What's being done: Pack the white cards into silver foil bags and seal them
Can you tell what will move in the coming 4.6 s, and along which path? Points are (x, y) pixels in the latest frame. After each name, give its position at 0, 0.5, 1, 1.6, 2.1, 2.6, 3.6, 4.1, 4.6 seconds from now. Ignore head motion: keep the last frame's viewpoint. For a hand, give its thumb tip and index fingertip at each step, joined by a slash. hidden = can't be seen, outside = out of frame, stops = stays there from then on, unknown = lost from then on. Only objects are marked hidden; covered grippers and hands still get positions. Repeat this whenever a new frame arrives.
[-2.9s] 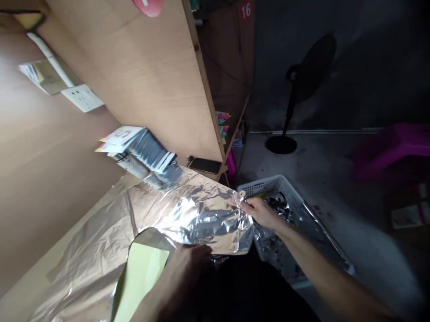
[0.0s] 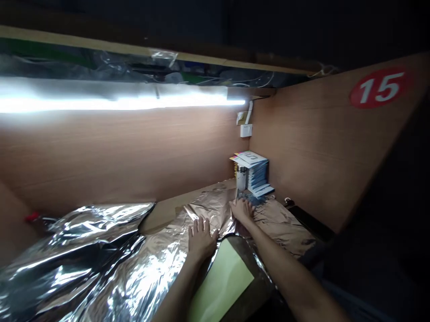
silver foil balloon: (195, 228) (146, 266) (141, 282) (190, 270) (173, 288) (192, 290) (237, 298) (253, 265) (252, 241)
left hand: (217, 231)/(209, 221) (121, 264)/(93, 242) outside/(142, 299) (218, 316)/(223, 290) (123, 262)/(111, 274) (193, 257)/(192, 256) outside (223, 288)/(227, 277) (227, 235)/(221, 249)
right hand: (227, 207)/(229, 205) (172, 278)/(165, 269) (163, 237)/(168, 237) (238, 227)/(241, 223) (225, 223)/(225, 223) (171, 222)/(178, 216) (263, 317)/(246, 259) (284, 287)/(281, 290) (284, 269)/(282, 245)

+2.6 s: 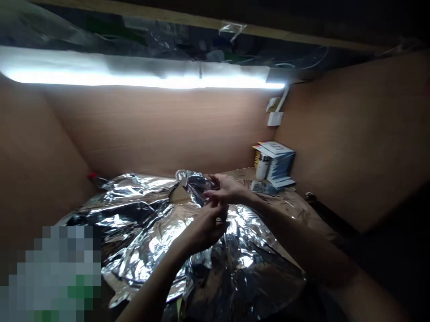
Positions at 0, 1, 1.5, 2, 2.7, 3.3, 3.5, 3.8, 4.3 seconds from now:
silver foil balloon: (225, 246) (256, 264) (273, 242) (272, 223) (270, 233) (268, 236) (268, 233) (268, 224) (276, 223)
left hand: (227, 222)/(225, 222) (214, 315)/(234, 292) (246, 253)/(248, 247) (248, 215)/(241, 225) (258, 253)/(261, 253) (256, 273)/(265, 257) (256, 264)/(264, 259) (254, 229)/(246, 235) (273, 218)/(264, 216)
right hand: (206, 192)/(210, 189) (281, 283)/(268, 236) (304, 265)/(299, 267) (304, 251)/(303, 232) (306, 272)/(297, 267) (311, 294)/(287, 254) (313, 283)/(292, 261) (301, 230)/(300, 235) (289, 215)/(290, 221)

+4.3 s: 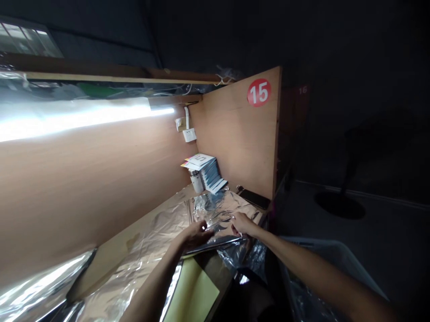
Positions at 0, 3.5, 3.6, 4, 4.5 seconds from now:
silver foil balloon: (216, 234) (164, 297) (163, 294) (156, 295) outside
left hand: (212, 232)/(206, 234) outside outside outside outside/(129, 303)
right hand: (224, 220)/(227, 224) (168, 273)/(174, 275) (167, 271)/(171, 271) (159, 269)/(165, 271) outside

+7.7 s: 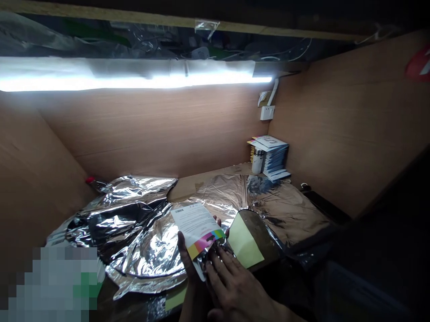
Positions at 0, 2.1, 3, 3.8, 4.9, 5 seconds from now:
white card sleeve with colorful stripe: (200, 233) (225, 237) (229, 239) (226, 239) (225, 233) (225, 233)
left hand: (195, 245)/(210, 221) (216, 213)/(211, 203) (229, 280)/(227, 274) (224, 258)/(223, 266) (186, 291)/(186, 279) (186, 291)/(186, 279)
right hand: (210, 312)/(205, 267) (214, 294)/(217, 261) (244, 269)/(247, 270) (240, 253)/(242, 251) (216, 271)/(207, 276) (216, 270)/(207, 275)

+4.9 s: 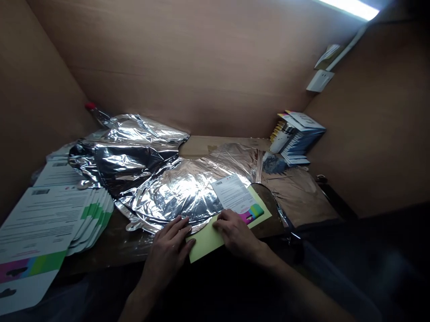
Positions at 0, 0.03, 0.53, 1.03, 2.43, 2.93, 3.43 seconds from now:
white card sleeve with colorful stripe: (237, 199) (237, 199) (235, 195) (234, 199) (306, 118) stops
silver foil balloon: (202, 179) (202, 179) (202, 179) (202, 179) (202, 179) (202, 179) (249, 166)
right hand: (222, 229)/(213, 230) (222, 228)/(213, 230) (230, 210)/(230, 214) (251, 208)/(250, 210) (336, 106)/(326, 110) (348, 152)/(337, 159) (312, 243)/(308, 246)

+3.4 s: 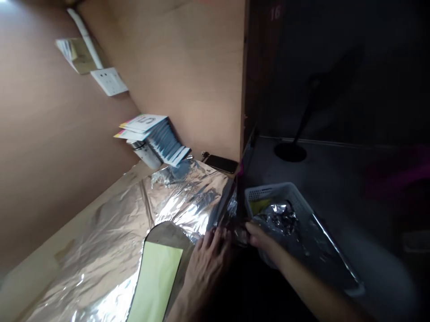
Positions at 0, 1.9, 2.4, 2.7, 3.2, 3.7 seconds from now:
silver foil balloon: (141, 215) (155, 210) (132, 218) (124, 225) (120, 240) (104, 289)
left hand: (225, 258)/(232, 242) (203, 197)/(192, 185) (110, 220)/(120, 214) unknown
right hand: (234, 221)/(236, 223) (201, 175)/(199, 177) (119, 172)/(119, 172) (107, 238)/(105, 223) (123, 221)/(126, 212) (42, 267)/(46, 267)

